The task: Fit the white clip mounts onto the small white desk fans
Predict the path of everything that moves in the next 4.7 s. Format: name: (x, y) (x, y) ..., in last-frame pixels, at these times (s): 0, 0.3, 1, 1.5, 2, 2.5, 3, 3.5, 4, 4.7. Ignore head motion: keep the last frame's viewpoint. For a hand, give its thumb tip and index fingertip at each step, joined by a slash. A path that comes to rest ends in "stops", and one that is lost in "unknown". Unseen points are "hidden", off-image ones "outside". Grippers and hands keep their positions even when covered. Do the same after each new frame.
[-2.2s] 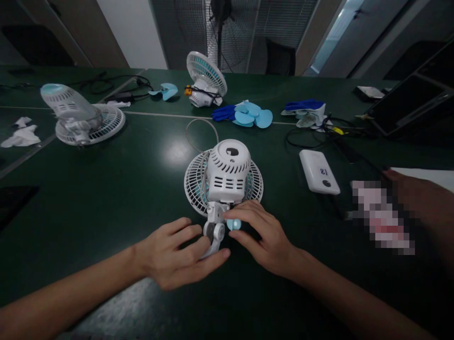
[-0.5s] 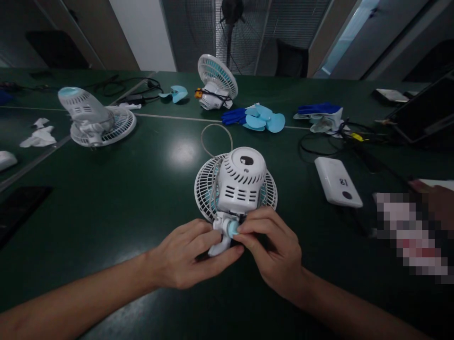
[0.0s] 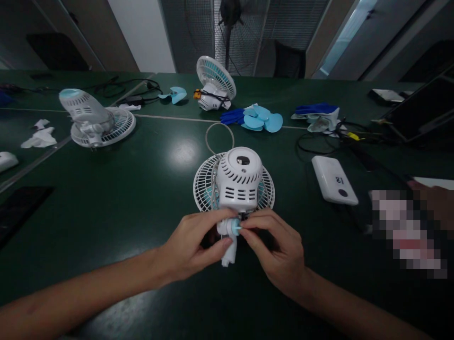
white desk fan: (237, 185) (246, 181) (256, 184) stops
light blue wing knob: (236, 227) (252, 225) stops
white clip mount arm: (229, 249) (251, 245) (240, 246) (244, 246) (239, 245) stops
left hand: (230, 242)/(236, 218) (252, 238)/(253, 220) (245, 238)/(251, 222) (248, 239)/(251, 225) (245, 236)/(252, 222) (247, 241)/(253, 224) (243, 236)/(253, 223) (244, 236)/(253, 224) (242, 233)/(252, 223) (243, 234)/(252, 220)
right hand: (245, 231)/(242, 229) (261, 231)/(255, 221) (259, 231)/(250, 223) (260, 239)/(257, 243) (262, 228)/(249, 223) (257, 230)/(258, 240) (262, 230)/(250, 225) (258, 231)/(252, 225) (253, 234)/(250, 229) (256, 231)/(253, 229)

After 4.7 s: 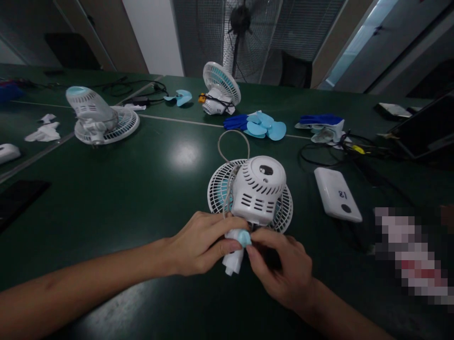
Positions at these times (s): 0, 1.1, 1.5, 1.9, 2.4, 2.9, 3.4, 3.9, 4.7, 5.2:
left hand: (237, 247)/(248, 232) (238, 248)/(249, 232) (241, 252)/(249, 235) (237, 248)/(247, 230) (238, 250)/(248, 228) (239, 253)/(248, 231) (240, 254)/(248, 232) (238, 254)/(248, 232) (238, 253)/(248, 233) (241, 256)/(249, 238)
right hand: (251, 244)/(248, 241) (249, 247)/(251, 241) (251, 239)/(261, 262) (252, 249)/(248, 237) (253, 250)/(247, 236) (250, 246)/(250, 244) (249, 245)/(252, 254) (248, 241)/(255, 257) (251, 249)/(242, 241) (252, 244)/(258, 260)

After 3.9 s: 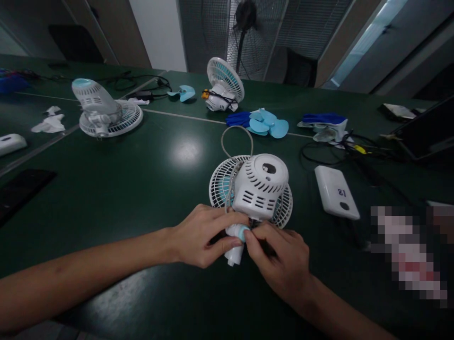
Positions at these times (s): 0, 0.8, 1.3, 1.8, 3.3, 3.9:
right hand: (249, 233)/(255, 248) (251, 241)/(243, 232) (252, 235)/(258, 251) (251, 242)/(249, 233) (261, 245)/(250, 237) (256, 238)/(249, 233)

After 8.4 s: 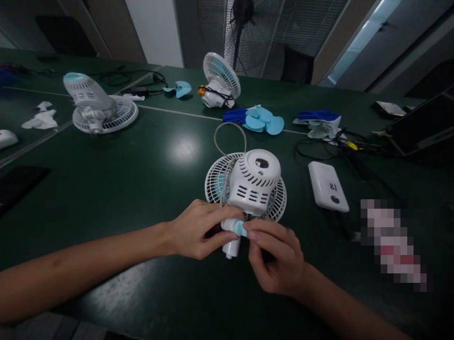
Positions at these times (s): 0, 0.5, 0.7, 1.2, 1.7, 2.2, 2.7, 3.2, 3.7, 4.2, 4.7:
right hand: (256, 244)/(246, 235) (249, 236)/(245, 221) (246, 235)/(245, 219) (247, 228)/(243, 215) (250, 237)/(245, 225) (247, 229)/(243, 219) (248, 234)/(248, 218) (246, 235)/(243, 226) (247, 229)/(241, 218) (249, 238)/(242, 229) (249, 230)/(245, 230)

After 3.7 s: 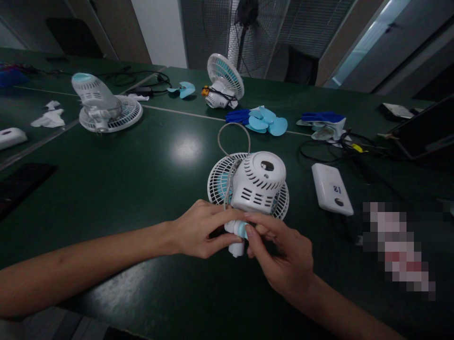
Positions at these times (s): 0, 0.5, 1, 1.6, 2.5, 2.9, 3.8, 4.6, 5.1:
right hand: (250, 230)/(244, 219) (251, 239)/(245, 230) (252, 231)/(247, 231) (255, 237)/(251, 235) (250, 232)/(242, 225) (254, 242)/(250, 228) (250, 228)/(240, 221) (249, 235)/(244, 227) (249, 229)/(242, 224)

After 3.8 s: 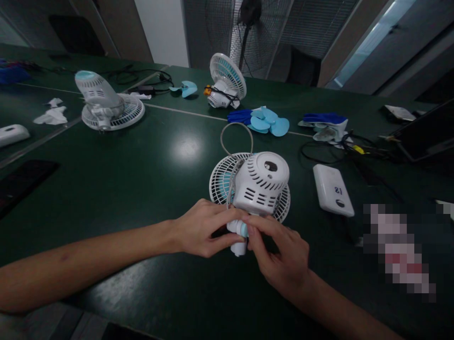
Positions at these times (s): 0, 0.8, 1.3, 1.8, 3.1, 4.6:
white desk fan: (256, 188) (256, 186) (256, 187) (256, 187) (255, 187) (245, 169)
light blue wing knob: (245, 230) (245, 229) (244, 230) (245, 230) (246, 230) (235, 195)
white clip mount arm: (238, 246) (238, 245) (238, 245) (239, 246) (238, 245) (231, 212)
left hand: (241, 241)/(249, 222) (241, 241)/(249, 221) (241, 241)/(248, 224) (241, 241)/(248, 222) (240, 241)/(248, 223) (231, 206)/(236, 191)
right hand: (252, 227)/(242, 221) (251, 235)/(247, 226) (251, 229)/(244, 223) (256, 239)/(249, 229) (252, 238)/(251, 226) (253, 232)/(241, 228)

